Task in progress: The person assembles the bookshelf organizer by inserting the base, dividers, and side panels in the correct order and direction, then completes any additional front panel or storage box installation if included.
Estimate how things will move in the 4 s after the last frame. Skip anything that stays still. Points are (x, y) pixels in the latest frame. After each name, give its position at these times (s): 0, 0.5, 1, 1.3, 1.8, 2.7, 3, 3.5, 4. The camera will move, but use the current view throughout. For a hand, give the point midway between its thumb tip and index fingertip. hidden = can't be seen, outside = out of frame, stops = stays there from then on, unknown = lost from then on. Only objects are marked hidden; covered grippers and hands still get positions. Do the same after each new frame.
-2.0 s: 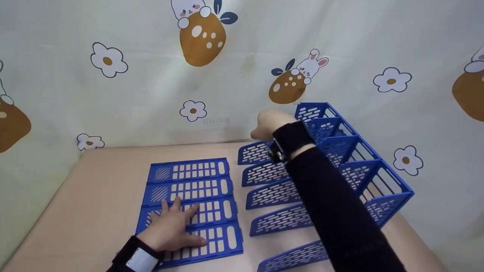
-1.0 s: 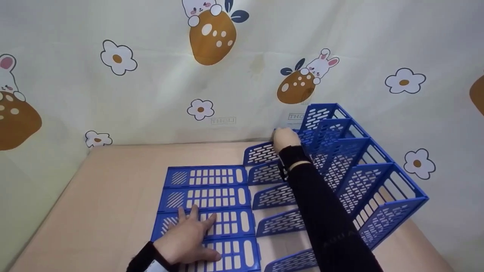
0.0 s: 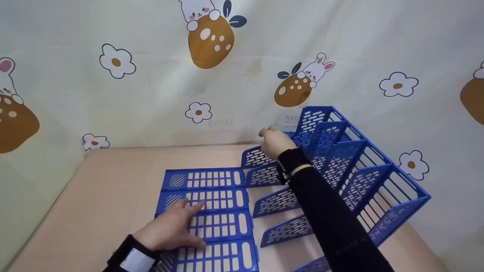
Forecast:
blue file rack with dividers: (339, 183) (337, 181) (329, 176) (328, 175) (328, 175) (324, 177) (322, 178) (320, 180) (317, 182)
left hand: (203, 226) (192, 224) stops
right hand: (258, 148) (257, 171) (246, 171) (247, 193) (257, 199) unknown

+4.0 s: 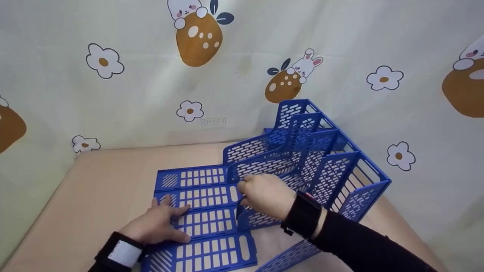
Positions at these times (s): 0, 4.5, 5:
right hand: (239, 204) (251, 161) (254, 182)

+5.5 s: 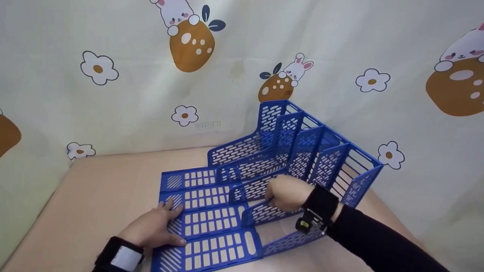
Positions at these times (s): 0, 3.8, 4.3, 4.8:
blue slotted base panel: (206, 213) (217, 213) stops
right hand: (267, 208) (255, 179) (246, 183) (256, 213)

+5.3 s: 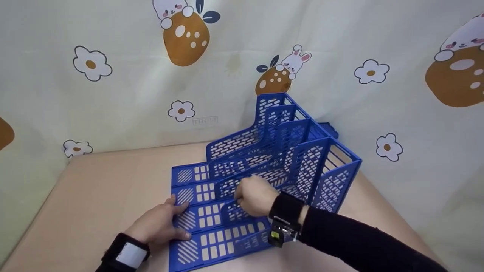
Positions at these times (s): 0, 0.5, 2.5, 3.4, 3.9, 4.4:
blue file rack with dividers: (289, 170) (290, 172) (289, 175) (283, 181) stops
right hand: (235, 204) (250, 241) (316, 215) unknown

